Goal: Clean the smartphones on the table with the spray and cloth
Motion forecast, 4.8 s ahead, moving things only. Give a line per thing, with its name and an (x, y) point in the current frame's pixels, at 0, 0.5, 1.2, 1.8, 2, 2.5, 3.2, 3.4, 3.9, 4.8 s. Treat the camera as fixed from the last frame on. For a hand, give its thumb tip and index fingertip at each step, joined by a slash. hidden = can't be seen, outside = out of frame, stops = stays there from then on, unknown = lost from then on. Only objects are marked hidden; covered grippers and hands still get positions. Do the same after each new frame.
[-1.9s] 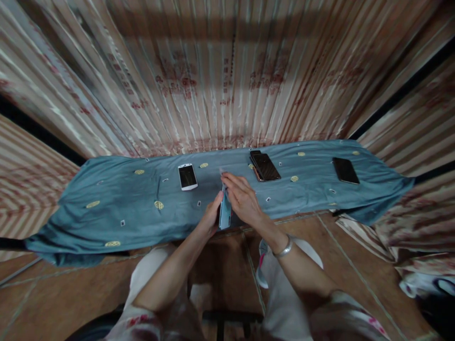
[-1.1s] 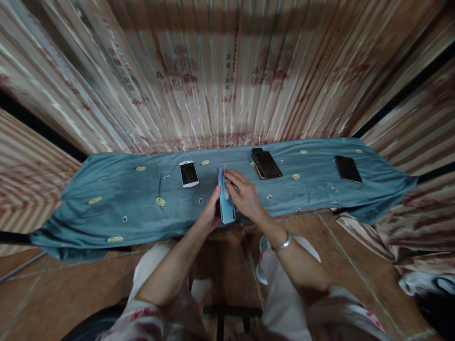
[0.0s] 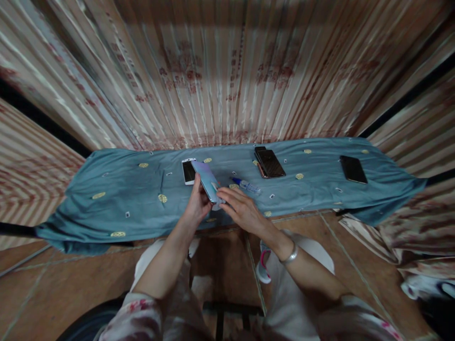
light blue smartphone: (207, 181) (206, 180) (218, 186) (238, 197) (236, 194) (221, 174) (205, 180) (214, 185) (230, 196) (230, 197)
small grey cleaning cloth: (218, 198) (221, 191) (236, 185) (250, 190) (250, 190) (247, 186) (233, 197) (243, 175) (233, 167) (231, 164)
left hand: (199, 171)/(215, 180) (197, 170)/(212, 178) (222, 184)/(216, 177) (237, 210)/(234, 184) (234, 208)/(230, 178) (208, 175)/(214, 174) (188, 171)/(212, 174) (199, 174)/(221, 179) (224, 182)/(237, 184) (227, 184)/(234, 184)
right hand: (221, 205)/(211, 196) (225, 203)/(216, 193) (240, 182)/(237, 180) (246, 186)/(246, 188) (246, 187)/(247, 187) (243, 177)/(248, 180) (233, 195)/(230, 191) (245, 178)/(242, 170) (239, 185)/(229, 170) (241, 186)/(230, 167)

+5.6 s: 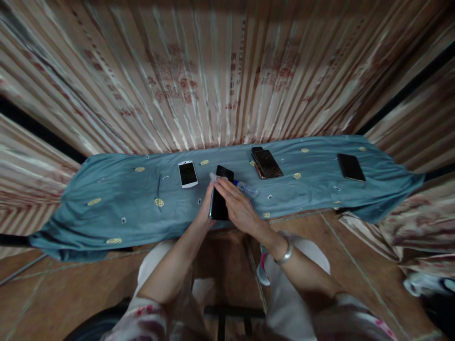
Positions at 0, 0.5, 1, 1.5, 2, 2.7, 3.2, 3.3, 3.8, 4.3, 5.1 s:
light blue smartphone: (221, 193) (209, 183) (211, 185) (229, 189) (234, 179) (258, 177) (277, 169) (276, 169) (271, 165) (269, 164) (269, 160)
small grey cleaning cloth: (214, 178) (202, 201) (214, 187) (236, 165) (258, 193) (275, 196) (289, 188) (287, 188) (283, 185) (284, 180) (282, 173)
left hand: (212, 184)/(225, 181) (194, 176)/(215, 181) (199, 175)/(214, 176) (221, 176)/(234, 178) (223, 170)/(239, 172) (247, 172)/(259, 171) (258, 172)/(266, 172) (261, 175)/(267, 174) (267, 180)/(268, 179) (270, 181)/(269, 181) (272, 175)/(269, 175)
right hand: (228, 199)/(212, 182) (220, 220)/(197, 208) (230, 203)/(216, 188) (245, 182)/(236, 167) (258, 187)/(250, 187) (274, 186)/(271, 190) (287, 180)/(287, 184) (286, 179)/(286, 183) (282, 176)/(282, 180) (285, 177)/(286, 177) (284, 172)/(282, 172)

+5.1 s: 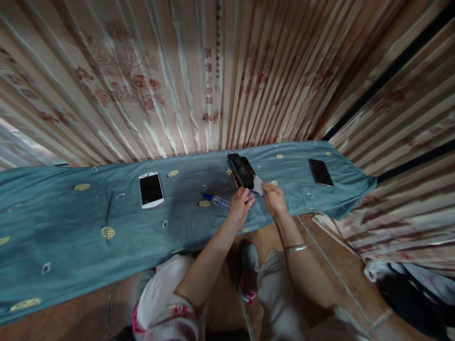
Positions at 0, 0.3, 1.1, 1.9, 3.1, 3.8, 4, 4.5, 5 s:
small grey cleaning cloth: (259, 185) (261, 183) (203, 199) (171, 213) (186, 209) (176, 208) (187, 215) (182, 214) (178, 213)
left hand: (248, 189)/(246, 189) (248, 188)/(244, 188) (208, 204)/(205, 202) (175, 214)/(167, 212) (190, 227)/(179, 201) (151, 204)/(159, 200) (186, 217)/(184, 206) (170, 205)/(181, 203) (173, 211)/(176, 205)
right hand: (260, 184)/(259, 183) (261, 184)/(261, 178) (207, 214)/(202, 191) (172, 210)/(172, 203) unknown

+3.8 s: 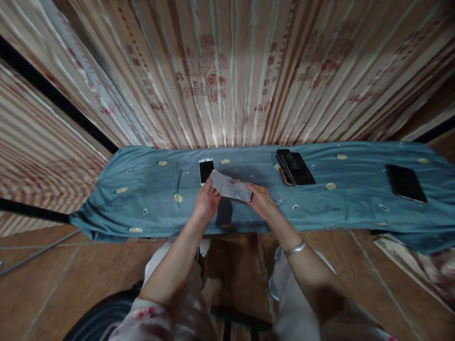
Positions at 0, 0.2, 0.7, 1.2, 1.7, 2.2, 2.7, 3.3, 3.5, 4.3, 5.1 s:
small grey cleaning cloth: (231, 187) (242, 194) (237, 193) (232, 192) (233, 188) (231, 189) (232, 193) (230, 194) (231, 193) (237, 192) (251, 183)
clear spray bottle with blue cap: (273, 197) (273, 197) (273, 197) (265, 192) (257, 198) (250, 199) (244, 197) (242, 199) (243, 198) (263, 186) (263, 186)
left hand: (213, 179)/(220, 177) (242, 195)/(241, 185) (227, 183)/(236, 183) (227, 189)/(232, 184) (227, 184)/(234, 183) (225, 183)/(234, 183) (229, 186)/(237, 187) (228, 187)/(237, 188) (227, 186)/(236, 187) (225, 183)/(236, 184) (220, 179)/(200, 165)
right hand: (244, 181)/(242, 185) (243, 181)/(238, 185) (241, 190)/(237, 189) (261, 194)/(262, 186) (254, 193)/(246, 185) (243, 193)/(241, 182) (240, 200)/(234, 185) (240, 201)/(233, 188) (242, 199)/(236, 184) unknown

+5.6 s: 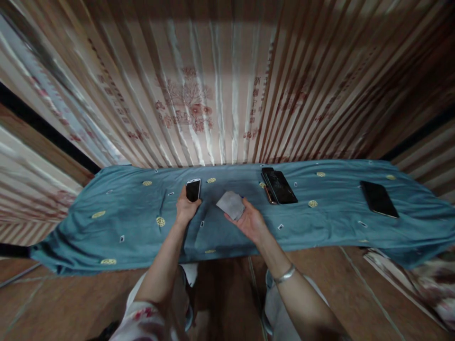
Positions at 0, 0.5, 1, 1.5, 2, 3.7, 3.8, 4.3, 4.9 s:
white smartphone: (193, 190) (209, 202) (219, 204) (218, 215) (218, 211) (200, 199) (197, 207) (202, 208) (195, 208)
small grey cleaning cloth: (230, 205) (236, 193) (205, 211) (225, 194) (217, 202) (195, 202) (197, 196) (211, 186) (208, 187)
left hand: (200, 199)/(188, 185) (200, 204)/(210, 198) (202, 203)/(215, 201) (211, 205)/(224, 204) (214, 206)/(221, 206) (194, 203)/(201, 200) (198, 204)/(203, 201) (199, 205)/(206, 199) (189, 207)/(196, 197)
right hand: (242, 199)/(236, 197) (243, 193)/(234, 193) (204, 227)/(206, 205) (222, 211)/(226, 189) (218, 215)/(218, 196) (197, 217)/(195, 196) (202, 210)/(201, 189) (212, 196)/(216, 179) (207, 196)/(208, 181)

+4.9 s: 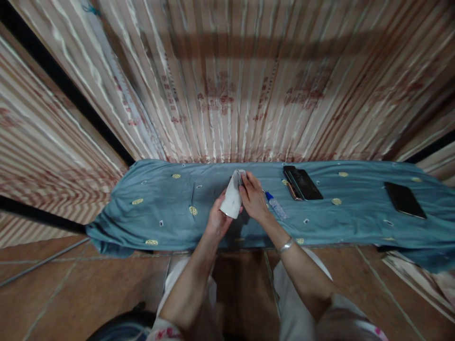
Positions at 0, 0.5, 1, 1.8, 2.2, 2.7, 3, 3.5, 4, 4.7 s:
white smartphone: (232, 196) (231, 204) (244, 246) (263, 294) (270, 294) (269, 283) (266, 262) (265, 262) (255, 207) (235, 193)
small grey cleaning cloth: (241, 178) (227, 200) (236, 215) (253, 245) (282, 243) (274, 295) (254, 302) (257, 221) (263, 189) (240, 201)
left hand: (225, 196)/(230, 187) (224, 205)/(226, 196) (242, 244)/(241, 229) (261, 302)/(255, 265) (260, 304)/(258, 270) (254, 288)/(255, 269) (240, 269)/(255, 263) (255, 257)/(258, 241) (246, 205)/(247, 195) (228, 193)/(230, 186)
right hand: (241, 187)/(240, 173) (236, 207)/(225, 193) (247, 226)/(234, 211) (272, 259)/(253, 238) (292, 259)/(277, 235) (285, 318)/(273, 292) (262, 317)/(249, 295) (268, 236)/(254, 215) (270, 198)/(262, 182) (250, 209)/(238, 197)

